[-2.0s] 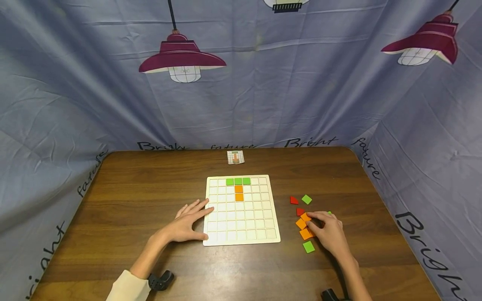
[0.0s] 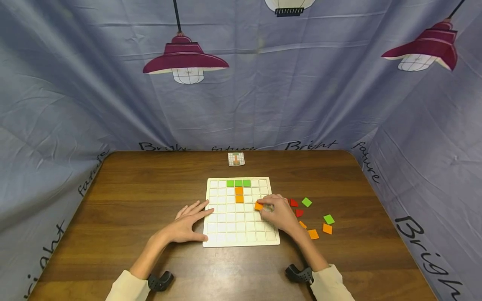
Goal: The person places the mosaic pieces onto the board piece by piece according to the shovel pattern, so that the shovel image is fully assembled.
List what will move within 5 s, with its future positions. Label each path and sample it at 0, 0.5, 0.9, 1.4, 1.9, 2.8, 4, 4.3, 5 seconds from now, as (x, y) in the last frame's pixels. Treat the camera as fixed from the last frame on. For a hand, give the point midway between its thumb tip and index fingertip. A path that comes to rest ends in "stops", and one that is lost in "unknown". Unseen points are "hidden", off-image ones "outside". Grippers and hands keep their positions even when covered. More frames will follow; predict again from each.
orange square tile: (258, 207) (243, 206) stops
orange square tile: (328, 228) (328, 228) (328, 228) (328, 228) (328, 228) hidden (327, 229) (326, 228) (311, 218)
right hand: (264, 207) (249, 207) (246, 208) (243, 208) (257, 207) (325, 222) (333, 230) (331, 229) (316, 221)

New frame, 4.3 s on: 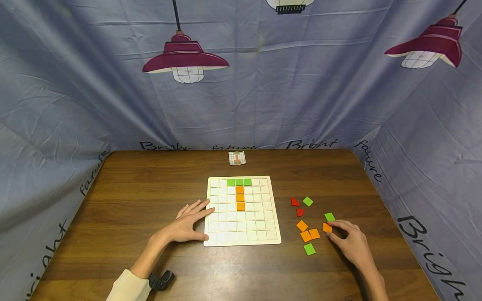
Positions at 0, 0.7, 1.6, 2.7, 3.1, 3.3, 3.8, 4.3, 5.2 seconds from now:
orange square tile: (327, 227) (312, 218) (253, 215) (241, 215) stops
right hand: (333, 229) (317, 220) (258, 217) (244, 216) (250, 214) (260, 213) (293, 216) (313, 228) (317, 234)

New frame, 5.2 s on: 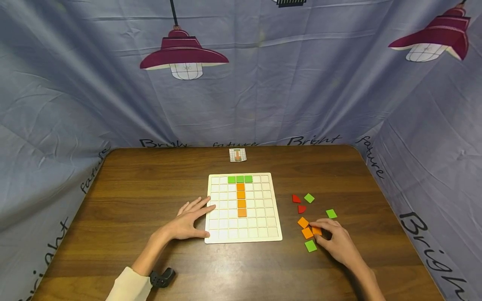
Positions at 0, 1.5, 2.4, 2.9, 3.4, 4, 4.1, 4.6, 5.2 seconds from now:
orange square tile: (316, 231) (263, 210) (251, 212) stops
orange square tile: (303, 222) (303, 222) (303, 222) (303, 222) (303, 222) (303, 222) (303, 223) (303, 221) (294, 218)
right hand: (318, 232) (264, 211) (253, 214) (265, 212) (300, 219) (307, 225) (307, 225) (306, 223) (297, 220)

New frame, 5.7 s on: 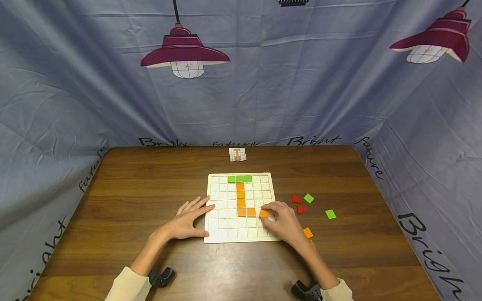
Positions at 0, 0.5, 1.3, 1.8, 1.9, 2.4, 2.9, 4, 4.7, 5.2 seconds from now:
orange square tile: (264, 213) (243, 211) (234, 212) stops
right hand: (267, 215) (246, 213) (236, 213) (235, 214) (235, 214) (256, 211) (291, 219) (313, 234) (313, 232) (308, 229)

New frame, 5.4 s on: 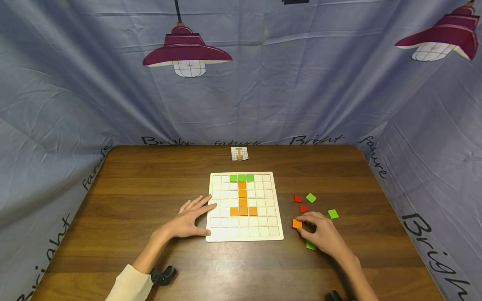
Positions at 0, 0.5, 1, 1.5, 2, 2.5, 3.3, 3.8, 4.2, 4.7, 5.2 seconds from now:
orange square tile: (297, 223) (269, 219) (248, 220) stops
green square tile: (310, 245) (310, 245) (310, 245) (310, 245) (310, 245) (310, 245) (310, 245) (311, 243) (310, 242) (300, 237) (276, 226)
right hand: (302, 226) (273, 220) (252, 222) (249, 222) (248, 222) (272, 224) (315, 242) (317, 246) (315, 245) (305, 239) (281, 227)

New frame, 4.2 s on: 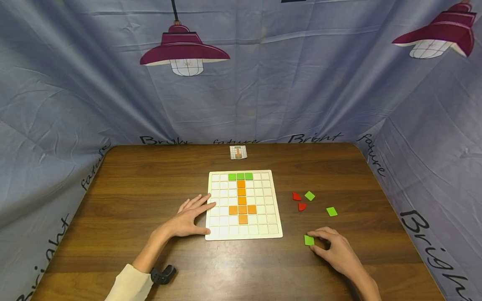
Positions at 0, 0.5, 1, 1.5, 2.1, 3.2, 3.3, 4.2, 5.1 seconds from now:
green square tile: (309, 240) (298, 235) (275, 224) (260, 221) (253, 220) stops
right hand: (314, 242) (304, 237) (280, 225) (264, 223) (258, 221) (261, 221) (266, 221) (335, 218) (337, 215)

